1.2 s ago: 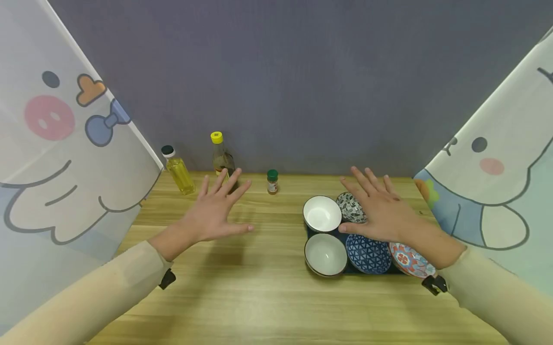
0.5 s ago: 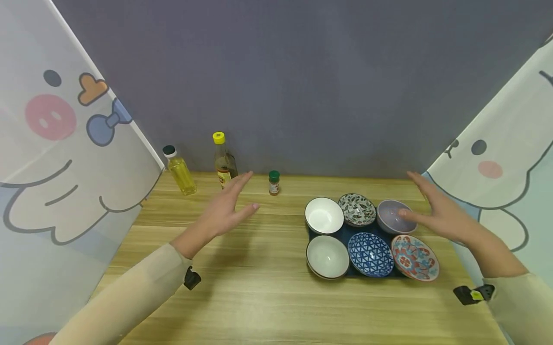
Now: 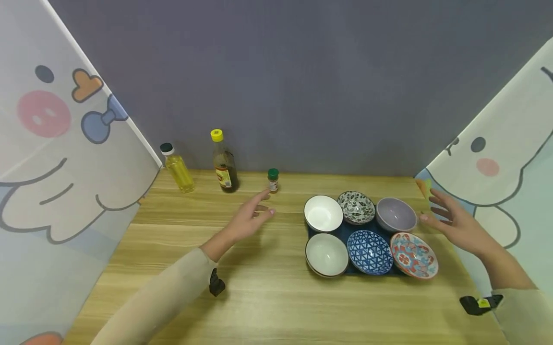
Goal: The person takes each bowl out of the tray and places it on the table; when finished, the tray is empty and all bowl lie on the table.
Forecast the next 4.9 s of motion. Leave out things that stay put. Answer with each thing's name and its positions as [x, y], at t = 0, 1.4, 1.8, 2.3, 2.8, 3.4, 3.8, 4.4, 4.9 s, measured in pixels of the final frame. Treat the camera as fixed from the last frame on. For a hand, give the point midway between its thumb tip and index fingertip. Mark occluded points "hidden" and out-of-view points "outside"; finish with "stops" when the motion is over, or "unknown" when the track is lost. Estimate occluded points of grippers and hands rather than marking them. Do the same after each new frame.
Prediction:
white bowl with dark rim: [323, 214] [323, 214] [323, 214] [324, 213] [324, 213] [322, 211] [315, 210] [287, 210] [259, 207]
left hand: [272, 201] [309, 208] [310, 208] [311, 210] [308, 209] [307, 206] [299, 206] [271, 206] [241, 205]
right hand: [435, 204] [428, 227] [424, 226] [424, 228] [424, 229] [421, 229] [419, 226] [413, 225] [407, 222]

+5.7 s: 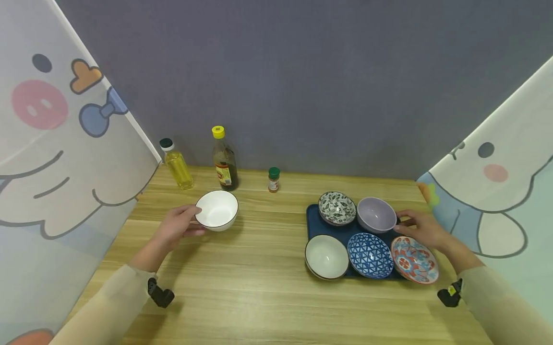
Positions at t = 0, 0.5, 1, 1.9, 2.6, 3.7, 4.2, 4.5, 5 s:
white bowl with dark rim: [217, 211] [206, 214] [192, 213] [176, 211] stops
left hand: [195, 211] [182, 215] [167, 216] [149, 213] [149, 211] [197, 162] [258, 173] [286, 192] [306, 202]
right hand: [399, 225] [396, 224] [409, 226] [409, 231] [409, 232] [412, 233] [410, 230] stops

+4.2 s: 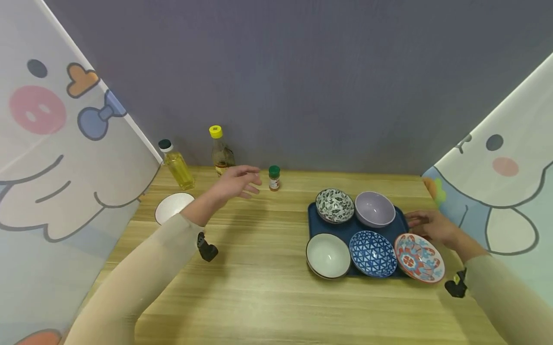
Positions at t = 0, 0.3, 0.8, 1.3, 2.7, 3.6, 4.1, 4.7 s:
black-and-white floral bowl: [334, 206] [334, 206] [334, 206] [334, 206] [337, 209] [337, 213] [337, 207] [314, 199]
left hand: [257, 173] [285, 191] [307, 200] [319, 205] [324, 204] [325, 206] [321, 200] [296, 192]

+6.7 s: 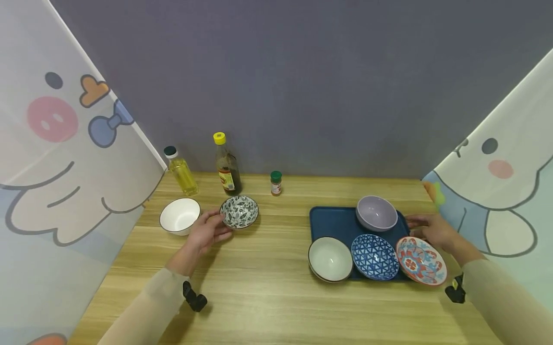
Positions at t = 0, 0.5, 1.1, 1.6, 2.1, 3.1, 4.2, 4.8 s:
left hand: [218, 215] [216, 219] [214, 217] [212, 203] [248, 179] [344, 194] [366, 208] [367, 209]

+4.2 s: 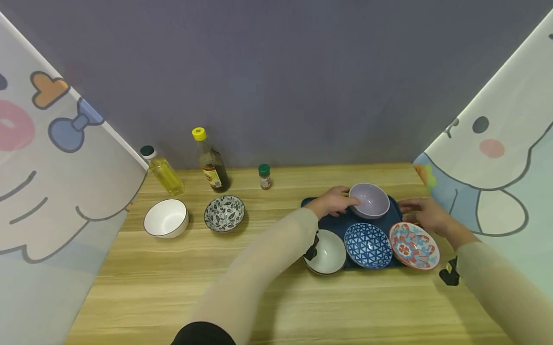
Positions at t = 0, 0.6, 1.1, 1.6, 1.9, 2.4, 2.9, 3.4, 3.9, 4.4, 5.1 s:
lavender bowl: [369, 201] [369, 202] [369, 202] [370, 206] [365, 206] [364, 199] [356, 188] [327, 190] [301, 203] [287, 210] [283, 213]
left hand: [358, 198] [359, 199] [357, 199] [358, 200] [353, 201] [349, 193] [338, 183] [310, 185] [284, 199] [270, 212] [265, 216]

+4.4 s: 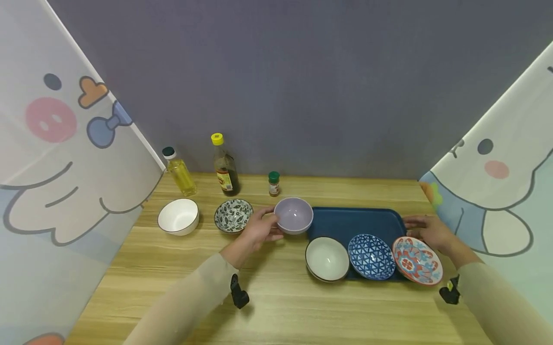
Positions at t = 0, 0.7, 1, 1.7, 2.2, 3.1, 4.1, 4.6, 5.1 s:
cream bowl with brown rim: [327, 259] [327, 259] [327, 259] [327, 259] [327, 259] [327, 258] [327, 259] [327, 258] [306, 245]
left hand: [277, 215] [272, 219] [271, 219] [272, 230] [287, 239] [313, 253] [312, 256] [310, 251] [289, 239]

